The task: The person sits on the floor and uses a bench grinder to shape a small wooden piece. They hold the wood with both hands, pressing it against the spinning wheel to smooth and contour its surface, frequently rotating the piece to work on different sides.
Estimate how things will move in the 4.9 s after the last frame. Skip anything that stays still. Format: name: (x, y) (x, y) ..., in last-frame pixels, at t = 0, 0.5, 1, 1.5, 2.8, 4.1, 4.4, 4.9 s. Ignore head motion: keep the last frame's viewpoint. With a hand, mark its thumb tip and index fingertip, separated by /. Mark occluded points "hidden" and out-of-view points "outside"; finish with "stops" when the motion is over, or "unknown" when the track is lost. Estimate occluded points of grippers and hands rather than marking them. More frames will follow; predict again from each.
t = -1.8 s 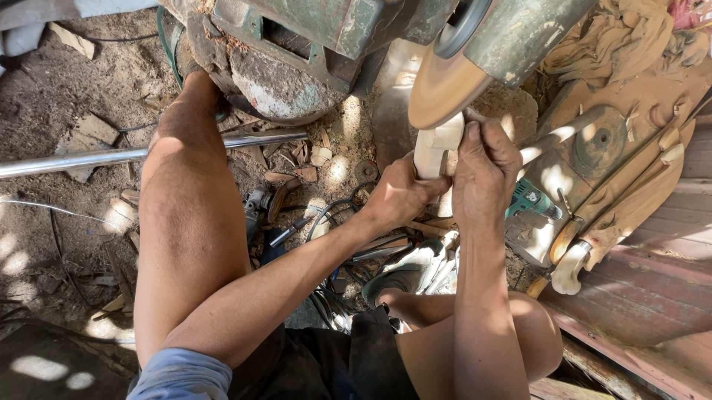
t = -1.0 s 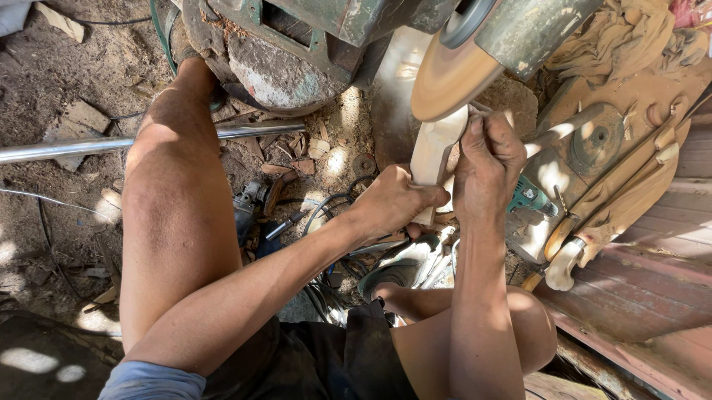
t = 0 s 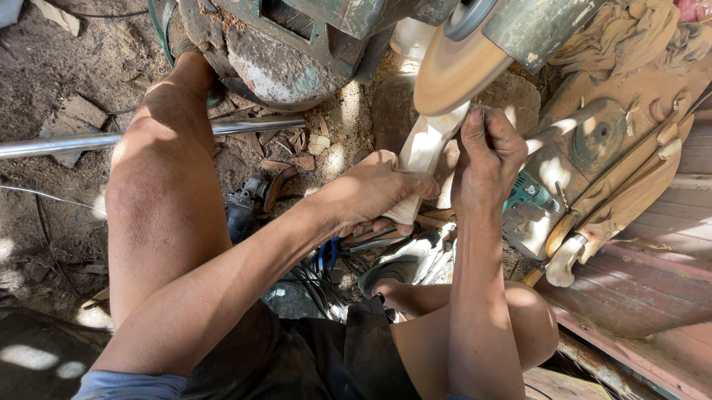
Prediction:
pale curved wooden handle: (423, 152) (417, 148) (417, 144) (439, 138) (427, 122) stops
left hand: (435, 189)/(411, 219) (433, 178)/(421, 202) (435, 159)/(413, 193) (422, 195)/(388, 164) (381, 97)/(379, 107) (400, 104)/(414, 79) (405, 114)/(412, 81) (397, 113)/(409, 78)
right hand: (472, 114)/(468, 145) (472, 113)/(467, 149) (474, 108)/(465, 144) (501, 137)/(473, 111) (485, 132)/(472, 105) (460, 131)/(469, 106) (456, 132)/(467, 107) (453, 131)/(461, 104)

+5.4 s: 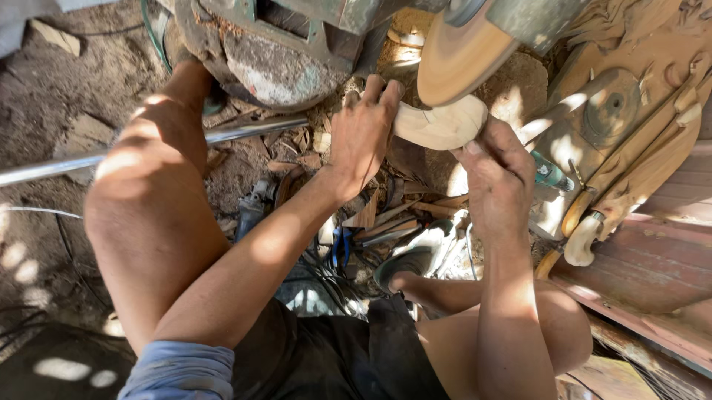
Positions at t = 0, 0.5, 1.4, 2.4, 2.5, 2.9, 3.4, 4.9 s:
pale curved wooden handle: (427, 126) (427, 119) (427, 106) (433, 112) (436, 113) (451, 115) (456, 129) (444, 160)
left hand: (380, 99)/(391, 88) (386, 102)/(393, 83) (397, 106)/(421, 68) (425, 118)/(427, 89) (431, 125)/(433, 88) (469, 148)/(464, 113) (475, 178)/(471, 178) (393, 162)/(385, 119)
right hand: (469, 149)/(467, 110) (470, 141)/(474, 95) (456, 123)/(469, 89) (464, 114)/(471, 75) (468, 115)/(472, 73) (482, 96)/(470, 80) (485, 91)/(477, 74) (498, 195)/(517, 142)

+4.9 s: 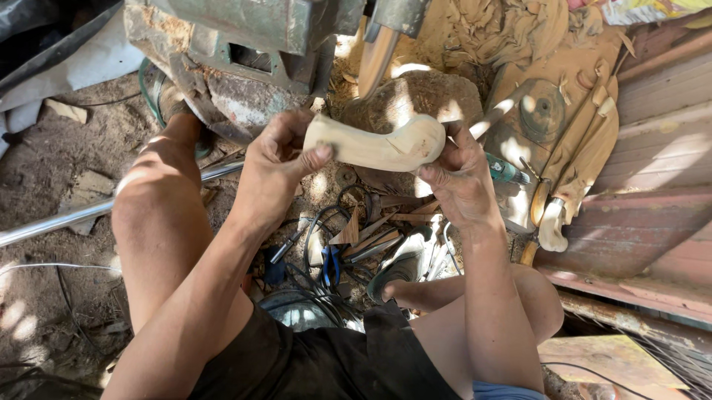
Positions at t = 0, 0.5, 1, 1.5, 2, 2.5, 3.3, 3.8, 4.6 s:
pale curved wooden handle: (374, 148) (358, 152) (305, 158) (367, 140) (428, 123) (422, 98) (425, 99) (423, 101) (396, 127)
left hand: (330, 150)/(323, 125) (320, 155)/(301, 134) (331, 213)/(316, 190) (345, 168)/(326, 157) (449, 167)/(443, 154) (459, 136)/(453, 124) (463, 131)/(456, 126) (459, 142)/(456, 139) (359, 154)/(368, 111)
right hand: (422, 168)/(430, 127) (405, 169)/(405, 129) (338, 172)/(317, 143) (266, 148)/(274, 80) (432, 109)/(421, 90) (418, 84)/(407, 73) (418, 84)/(406, 70) (415, 84)/(405, 70) (410, 116)/(413, 92)

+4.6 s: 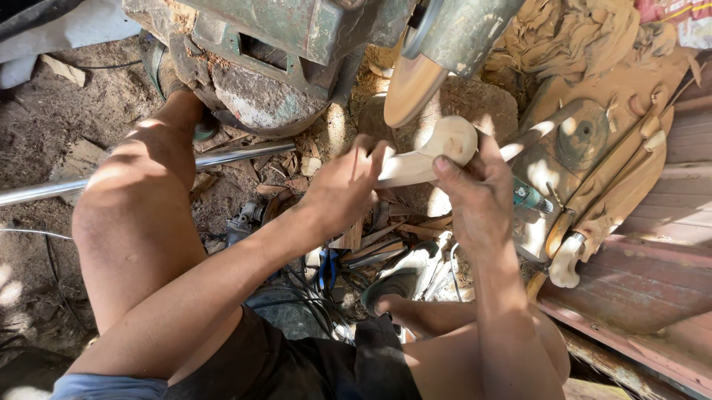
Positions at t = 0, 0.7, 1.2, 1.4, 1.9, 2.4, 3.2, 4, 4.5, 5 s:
pale curved wooden handle: (421, 162) (397, 138) (395, 141) (397, 138) (396, 133) (399, 134) (403, 131) (411, 130) (421, 131) (429, 136)
left hand: (377, 180)/(393, 135) (340, 133)/(359, 105) (344, 131)/(356, 116) (344, 126)/(361, 106) (345, 138)/(364, 105) (345, 130)/(369, 105) (352, 132)/(375, 106) (381, 148)/(388, 118) (400, 159)/(408, 131) (443, 171)/(431, 144)
right hand: (438, 160)/(447, 129) (403, 161)/(429, 119) (407, 158)/(424, 121) (410, 154)/(426, 117) (409, 148)/(429, 112) (407, 146)/(426, 114) (413, 146)/(434, 107) (417, 143)/(435, 101) (424, 136)/(444, 91) (455, 108)/(444, 88)

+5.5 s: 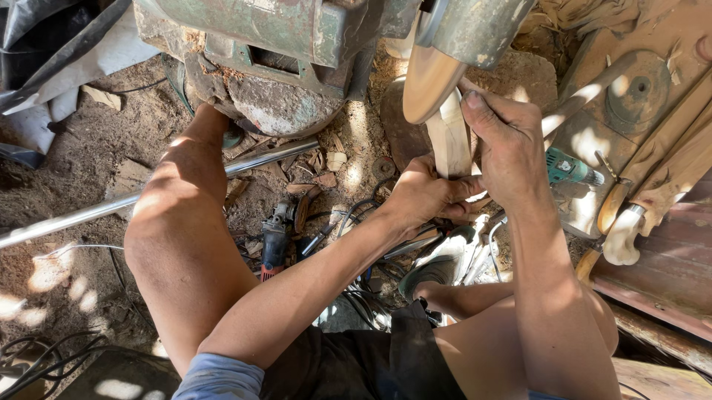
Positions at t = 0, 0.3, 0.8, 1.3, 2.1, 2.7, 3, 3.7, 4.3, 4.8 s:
pale curved wooden handle: (449, 136) (449, 143) (461, 131) (461, 159) (442, 161) (433, 161) (423, 147) (424, 135) (439, 108) (454, 98)
left hand: (482, 183)/(479, 177) (483, 195)/(473, 204) (447, 193)/(422, 160) (419, 219)/(411, 172) (424, 213)/(444, 199) (436, 220)/(431, 178) (435, 209)/(430, 175) (427, 190)/(440, 164) (434, 142)/(443, 138) (437, 126)/(449, 124)
right hand: (472, 96)/(448, 89) (467, 96)/(450, 93) (501, 116)/(466, 98) (495, 169)/(477, 112) (477, 170)/(489, 93) (434, 184)/(466, 85) (432, 165)/(444, 76) (439, 102)/(441, 61) (465, 77)/(460, 48) (476, 55)/(466, 39)

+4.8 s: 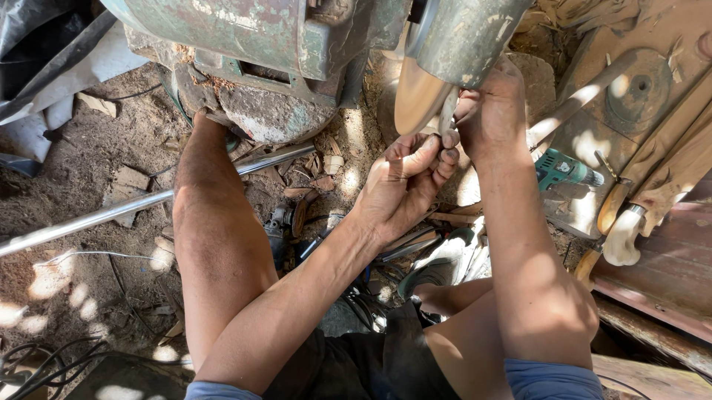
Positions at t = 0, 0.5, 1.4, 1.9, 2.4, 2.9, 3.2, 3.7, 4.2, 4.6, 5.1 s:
pale curved wooden handle: (447, 109) (449, 105) (437, 109) (423, 131) (416, 149) (422, 135) (428, 120) (448, 105) (450, 99) (449, 102) (434, 114)
left hand: (431, 138)/(443, 136) (431, 131)/(443, 137) (429, 148)/(436, 144) (419, 180)/(432, 168) (420, 219)/(425, 199) (427, 187)/(431, 183) (429, 169)/(435, 162) (437, 145)/(443, 137) (437, 138)/(446, 130) (435, 141)/(441, 135) (431, 167)/(434, 154)
right hand: (469, 66)/(459, 49) (471, 60)/(469, 37) (452, 78)/(474, 18) (439, 96)/(449, 48) (427, 135)/(437, 85) (441, 91)/(436, 66) (447, 78)/(443, 55) (476, 50)/(461, 58) (471, 54)/(457, 61) (460, 63)/(458, 55) (450, 75)/(465, 32)

